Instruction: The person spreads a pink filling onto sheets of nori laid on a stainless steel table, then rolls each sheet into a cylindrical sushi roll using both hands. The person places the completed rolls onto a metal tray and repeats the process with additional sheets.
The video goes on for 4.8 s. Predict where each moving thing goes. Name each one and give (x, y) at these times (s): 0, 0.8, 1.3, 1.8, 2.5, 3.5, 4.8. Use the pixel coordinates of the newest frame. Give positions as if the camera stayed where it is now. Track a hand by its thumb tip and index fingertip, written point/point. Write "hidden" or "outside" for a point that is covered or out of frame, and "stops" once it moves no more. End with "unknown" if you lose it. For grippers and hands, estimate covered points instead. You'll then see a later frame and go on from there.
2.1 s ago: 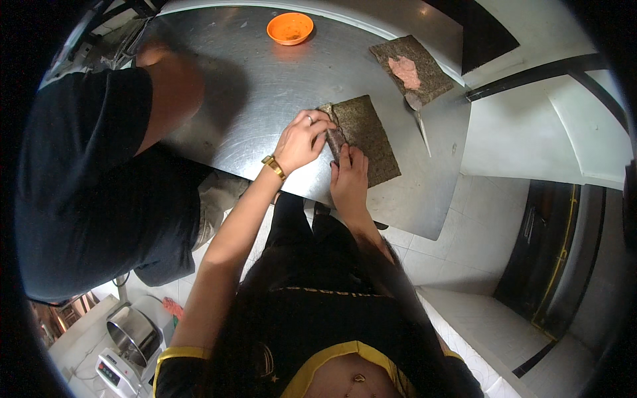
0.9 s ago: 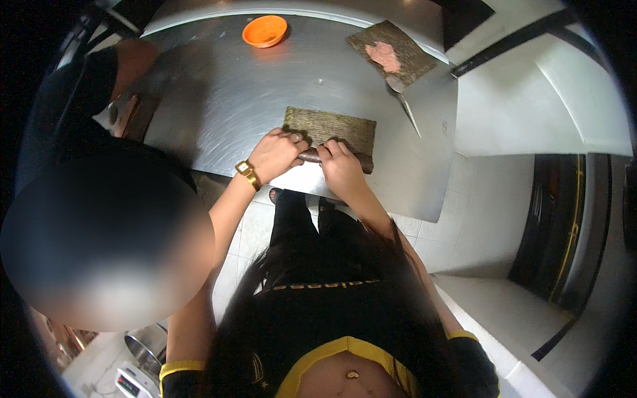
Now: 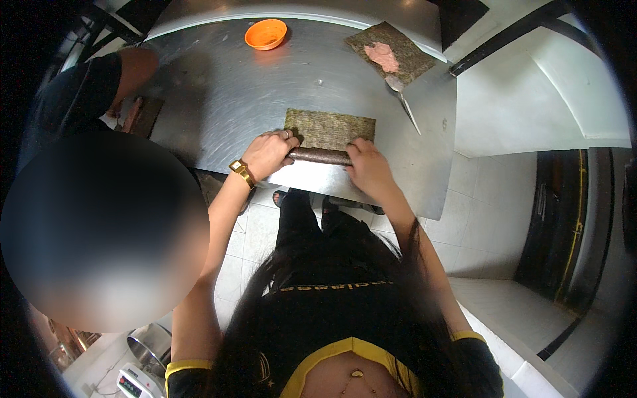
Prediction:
left hand: (290, 161)/(295, 144) (301, 163)/(306, 148) (299, 162)/(305, 147) (288, 162)/(291, 147) (304, 162)/(310, 148) (302, 156)/(309, 141) (302, 154)/(304, 140)
right hand: (349, 168)/(348, 151) (339, 164)/(334, 149) (361, 168)/(357, 153) (333, 167)/(330, 152) (357, 170)/(355, 155) (330, 161)/(328, 146) (343, 152)/(340, 139)

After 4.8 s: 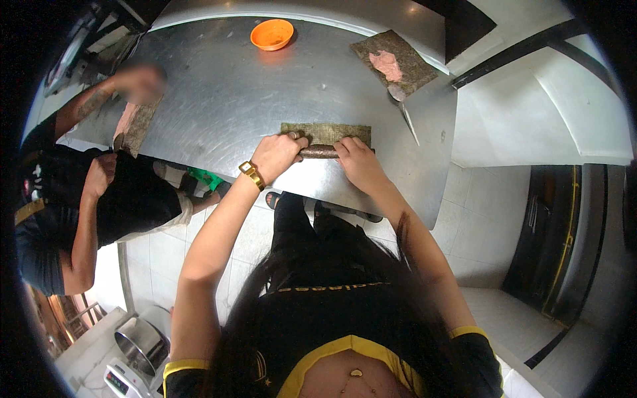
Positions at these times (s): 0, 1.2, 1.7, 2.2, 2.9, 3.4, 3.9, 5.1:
nori sheet rolled with filling: (324, 143) (325, 140) (327, 142) (327, 139) (328, 142) (322, 142) (294, 105) (289, 104)
left hand: (299, 159)/(302, 144) (294, 154)/(297, 140) (293, 151)/(296, 139) (291, 145)/(298, 130) (291, 145)/(296, 132) (283, 146)/(287, 135) (284, 134)/(288, 111) (290, 137)/(292, 109)
right hand: (340, 159)/(338, 146) (322, 153)/(320, 141) (357, 157)/(357, 143) (327, 151)/(322, 137) (360, 154)/(361, 141) (329, 152)/(324, 137) (298, 114)/(301, 104) (294, 87)/(274, 85)

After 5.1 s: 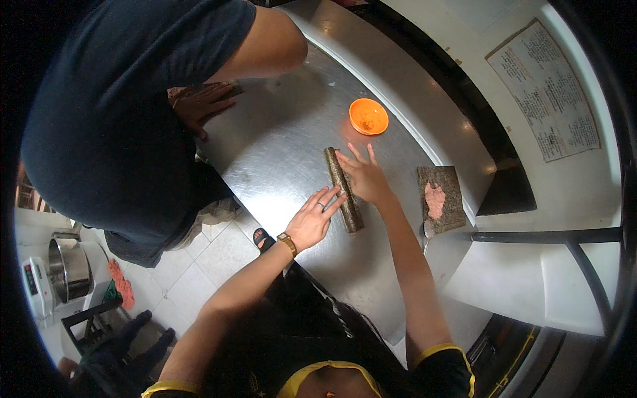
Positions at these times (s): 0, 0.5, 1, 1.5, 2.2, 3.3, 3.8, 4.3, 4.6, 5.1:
nori sheet rolled with filling: (343, 189) (344, 189) (345, 189) (344, 189) (344, 189) (344, 189) (346, 211) (342, 231) stops
left hand: (327, 217)/(344, 195) (328, 217)/(343, 194) (333, 217)/(344, 195) (331, 217)/(343, 196) (333, 216)/(344, 195) (330, 215)/(339, 192) (321, 219)/(325, 200) (308, 229)/(314, 215) (308, 225)/(315, 213) (315, 228)/(326, 215)
right hand: (354, 174)/(339, 160) (361, 131)/(365, 125) (368, 203)/(359, 186) (368, 133)/(366, 126) (370, 241)/(358, 214) (348, 167)/(346, 147) (349, 220)/(347, 203) (352, 244)/(347, 228) (350, 245)/(347, 231) (346, 239)/(344, 225)

